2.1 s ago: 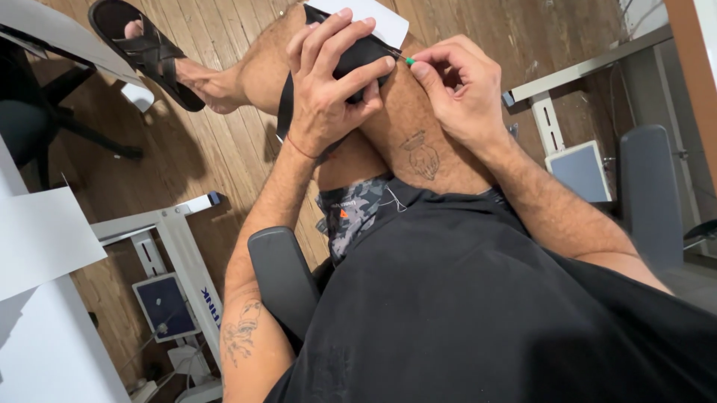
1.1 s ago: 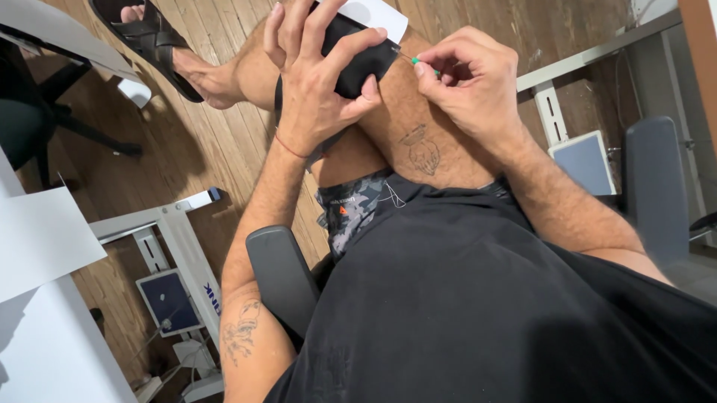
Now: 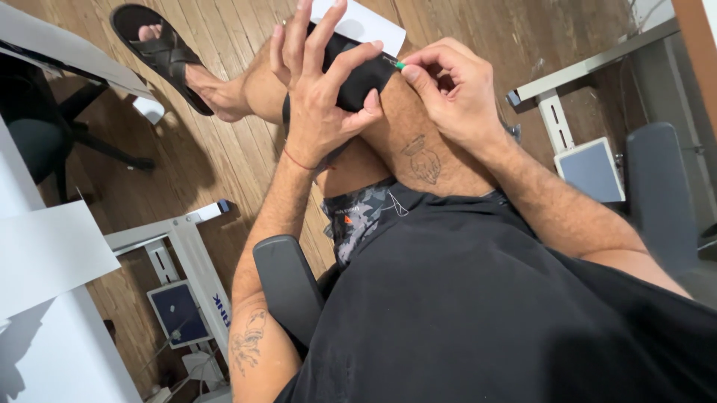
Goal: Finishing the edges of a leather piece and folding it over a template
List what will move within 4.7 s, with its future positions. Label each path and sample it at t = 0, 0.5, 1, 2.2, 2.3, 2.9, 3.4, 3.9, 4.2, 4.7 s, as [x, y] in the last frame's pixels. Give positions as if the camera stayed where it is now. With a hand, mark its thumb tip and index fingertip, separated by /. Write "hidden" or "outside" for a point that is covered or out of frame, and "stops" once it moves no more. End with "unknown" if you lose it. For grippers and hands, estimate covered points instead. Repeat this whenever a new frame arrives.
black and white stitched leather piece: [352, 58] [350, 52] [347, 58] [349, 65] [351, 65] [350, 68] [350, 69] [349, 67] [346, 63] [332, 50]
green seam ripper: [400, 66] [401, 62] [412, 71] [400, 68] [412, 64] [403, 72] [397, 76] [394, 67] [417, 28] [397, 51]
left hand: [375, 84]/[380, 47] [374, 80]/[376, 40] [378, 60]/[372, 58] [378, 68]/[371, 50] [377, 67]/[372, 51] [378, 70]/[371, 51] [378, 71]/[371, 52] [379, 71]/[370, 49] [375, 69]/[348, 53] [350, 73]/[366, 52]
right hand: [404, 65]/[404, 66] [405, 63]/[404, 64] [416, 70]/[417, 74] [406, 68]/[405, 69] [414, 65]/[410, 65] [410, 71]/[409, 67] [399, 80]/[401, 70] [399, 69]/[398, 67] [423, 29]/[420, 12] [374, 62]/[384, 45]

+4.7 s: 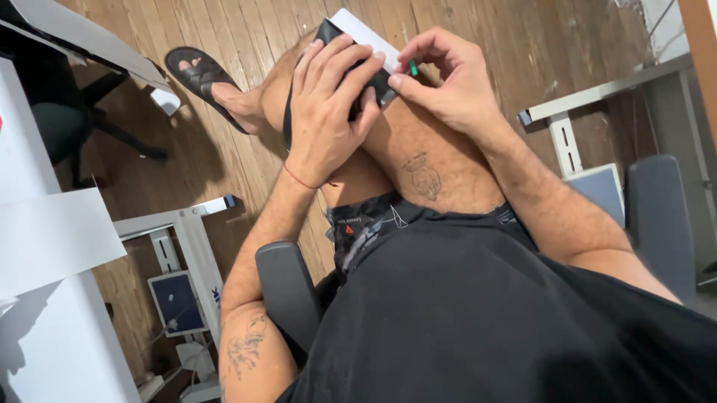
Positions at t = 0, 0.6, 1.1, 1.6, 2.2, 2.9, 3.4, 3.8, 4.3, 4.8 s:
black and white stitched leather piece: [350, 63] [336, 70] [342, 58] [355, 69] [347, 69] [360, 74] [348, 85] [360, 76] [355, 82] [350, 81]
green seam ripper: [413, 68] [404, 75] [448, 54] [413, 88] [403, 91] [408, 95] [402, 78] [404, 73] [401, 83] [396, 81]
left hand: [365, 86]/[382, 67] [377, 103]/[374, 100] [389, 94]/[388, 87] [401, 117]/[413, 81] [398, 124]/[408, 85] [366, 79]/[375, 73] [370, 84]/[366, 64] [383, 70]/[374, 64] [381, 77]/[377, 63] [381, 80]/[376, 63]
right hand: [390, 77]/[401, 62] [381, 83]/[391, 67] [428, 49]/[422, 38] [414, 89]/[417, 81] [401, 93]/[406, 86] [406, 94]/[409, 94] [404, 77]/[400, 74] [409, 71]/[403, 67] [405, 85]/[403, 80] [399, 81]/[399, 77]

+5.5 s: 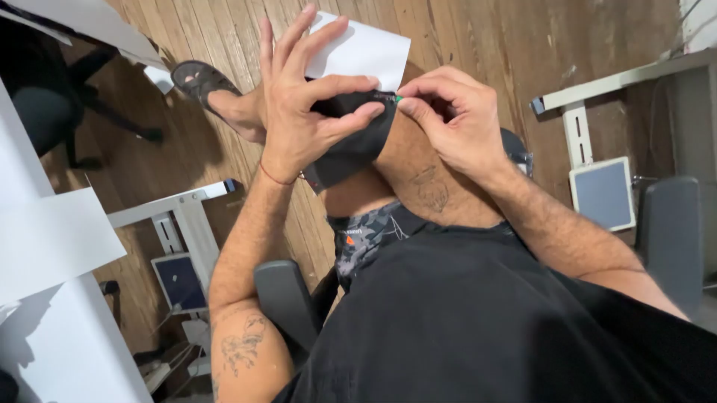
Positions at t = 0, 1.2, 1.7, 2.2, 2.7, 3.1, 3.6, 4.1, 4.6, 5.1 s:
green seam ripper: [399, 98] [396, 101] [405, 103] [396, 103] [382, 96] [382, 96] [385, 90] [386, 86] [391, 85] [394, 87]
left hand: [383, 102]/[377, 82] [383, 99]/[375, 81] [381, 99]/[375, 80] [382, 99]/[375, 81] [379, 98]/[373, 79] [359, 102]/[353, 93] [369, 97]/[355, 73] [374, 95]/[358, 73] [376, 94]/[362, 72] [380, 96]/[360, 61]
right hand: [398, 101]/[399, 96] [396, 101]/[401, 97] [405, 102]/[409, 98] [395, 100]/[400, 95] [384, 97]/[388, 90] [383, 98]/[386, 88] [388, 89]/[391, 89] [389, 83]/[387, 84] [394, 81]/[395, 83] [397, 87]/[401, 88]

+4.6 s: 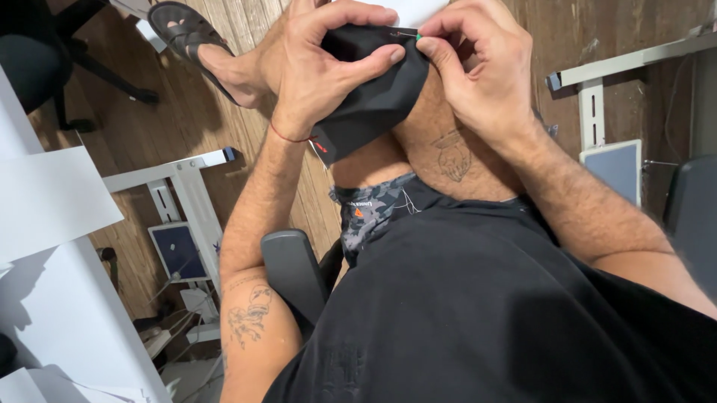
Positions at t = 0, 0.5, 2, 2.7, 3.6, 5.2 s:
black and white stitched leather piece: [367, 49] [370, 45] [366, 48] [365, 44] [373, 63] [362, 63]
green seam ripper: [418, 37] [422, 38] [412, 35] [401, 27] [410, 42] [415, 34]
left hand: [401, 46]/[387, 19] [406, 48]/[386, 5] [404, 50]/[380, 23] [405, 48]/[367, 3] [368, 6]/[312, 67] [367, 31]/[315, 74]
right hand: [422, 32]/[424, 34] [426, 38]/[431, 39] [418, 30]/[422, 32] [407, 26]/[410, 28] [414, 41]/[418, 40] [420, 34]/[417, 16]

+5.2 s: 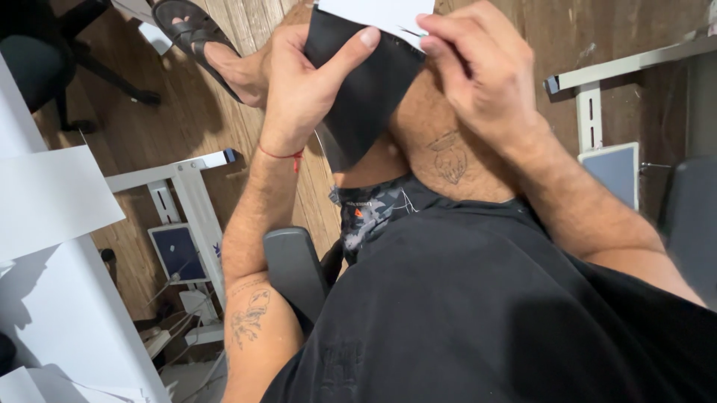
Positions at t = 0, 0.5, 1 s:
black and white stitched leather piece: [367, 63] [379, 85] [380, 159]
green seam ripper: [419, 35] [460, 127] [513, 249]
left hand: [373, 31]/[321, 74] [400, 89]/[363, 103] [375, 201]/[368, 215]
right hand: [424, 35]/[422, 18] [400, 57]/[374, 6] [475, 209]/[519, 207]

